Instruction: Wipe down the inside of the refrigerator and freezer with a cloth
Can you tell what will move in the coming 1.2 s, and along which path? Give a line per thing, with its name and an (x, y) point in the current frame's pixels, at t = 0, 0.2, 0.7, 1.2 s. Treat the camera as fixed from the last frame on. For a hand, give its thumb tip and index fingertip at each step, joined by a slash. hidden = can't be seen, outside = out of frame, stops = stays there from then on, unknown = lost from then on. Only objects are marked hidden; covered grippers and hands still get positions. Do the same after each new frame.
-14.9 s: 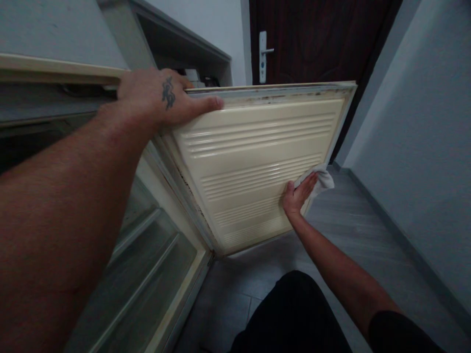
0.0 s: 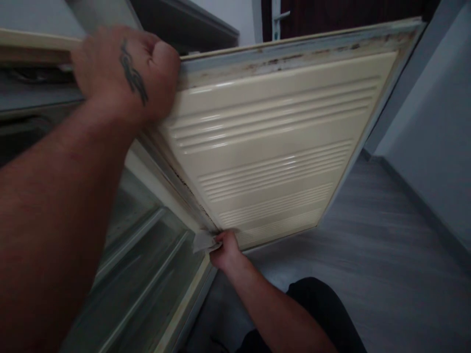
white cloth: (205, 242) (189, 234) (171, 181) hidden
cream ribbed freezer door: (274, 157) (269, 157) (276, 162) (264, 171)
left hand: (170, 53)/(150, 64) (162, 46)/(161, 60) (165, 41)/(175, 73) (165, 45)/(177, 73)
right hand: (211, 234)/(205, 228) (197, 225)/(193, 220) (192, 173)/(190, 167) unknown

